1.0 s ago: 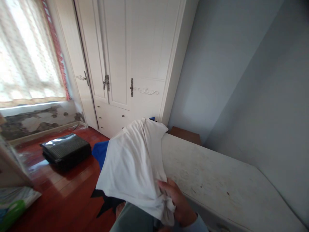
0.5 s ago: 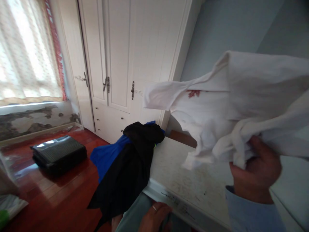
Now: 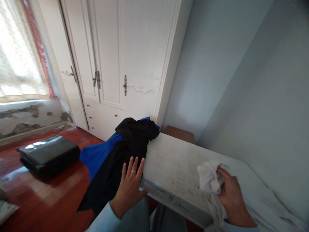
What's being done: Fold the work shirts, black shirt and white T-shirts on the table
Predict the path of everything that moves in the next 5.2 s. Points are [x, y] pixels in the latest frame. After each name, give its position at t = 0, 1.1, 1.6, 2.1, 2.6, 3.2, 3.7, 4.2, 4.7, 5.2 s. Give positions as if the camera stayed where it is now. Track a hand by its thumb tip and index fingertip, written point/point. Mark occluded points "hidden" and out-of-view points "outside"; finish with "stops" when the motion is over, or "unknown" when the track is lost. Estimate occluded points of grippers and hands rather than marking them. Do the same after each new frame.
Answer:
white T-shirt with red leaf print: [241, 193] [235, 190] [222, 196] [183, 162] [189, 170] [183, 174] [193, 187] [190, 185] [192, 189] [183, 187]
black shirt: [116, 164] [104, 151] [115, 149] stops
left hand: [142, 185]/[143, 159] [133, 149]/[134, 137] [181, 178]/[182, 161] [181, 168]/[181, 163] [158, 150]/[157, 154] [159, 150]/[159, 153] [160, 150]/[161, 153] [169, 156]/[167, 151] [174, 186]/[171, 159] [161, 158]/[159, 161]
right hand: [213, 166]/[216, 164] [201, 168]/[203, 166] [192, 172]/[192, 173] [193, 140]/[188, 136] [233, 120]/[236, 120] [190, 191]/[183, 183] [233, 174]/[234, 168] [222, 180]/[223, 177] [225, 183]/[226, 179] [232, 184]/[237, 182]

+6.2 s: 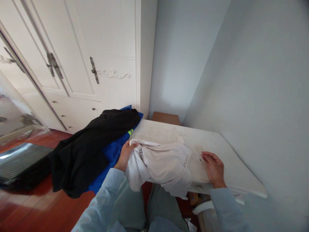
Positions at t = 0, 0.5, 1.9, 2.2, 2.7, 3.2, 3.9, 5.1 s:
white T-shirt with red leaf print: [160, 164] [162, 164] [160, 167] [161, 164] [161, 154] [166, 151] [164, 143] [191, 129]
left hand: [138, 143]/[135, 143] [143, 145]/[139, 144] [137, 142]/[137, 143] [141, 140]/[142, 141] [151, 135]/[148, 124] [118, 126]/[122, 122] [82, 92]/[84, 90] [166, 147]/[164, 152]
right hand: [204, 155]/[204, 153] [204, 155]/[204, 153] [202, 156]/[201, 155] [180, 151]/[179, 144] [159, 133]/[159, 132] [188, 138]/[183, 135] [223, 119]/[225, 124] unknown

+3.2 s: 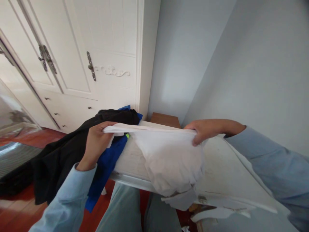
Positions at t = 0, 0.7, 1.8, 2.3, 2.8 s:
white T-shirt with red leaf print: [170, 161] [169, 153] [197, 135] [179, 147] [170, 148]
left hand: [115, 130]/[119, 125] [71, 89]/[74, 86] [169, 155]/[166, 160] [125, 127]/[124, 130] [116, 129]/[115, 131]
right hand: [195, 147]/[188, 142] [238, 126]/[239, 131] unknown

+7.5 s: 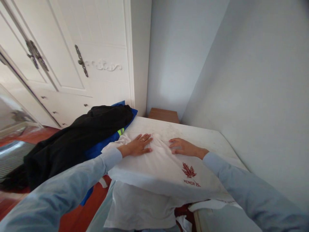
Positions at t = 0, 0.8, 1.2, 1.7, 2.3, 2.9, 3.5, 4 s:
white T-shirt with red leaf print: [154, 180] [157, 178] [156, 175] [156, 179] [157, 177] [157, 173] [158, 166] [158, 167]
left hand: [152, 150]/[152, 139] [148, 139]/[148, 139] [149, 141]/[149, 141] [154, 145]/[154, 147] [155, 141]/[154, 142] [152, 135]/[153, 134] [153, 128]/[155, 124] [143, 135]/[142, 128]
right hand: [172, 152]/[169, 149] [179, 138]/[180, 141] [178, 139]/[177, 141] [180, 143]/[179, 146] [178, 142]/[178, 145] [179, 137]/[176, 136] [182, 129]/[178, 122] [208, 146]/[207, 141]

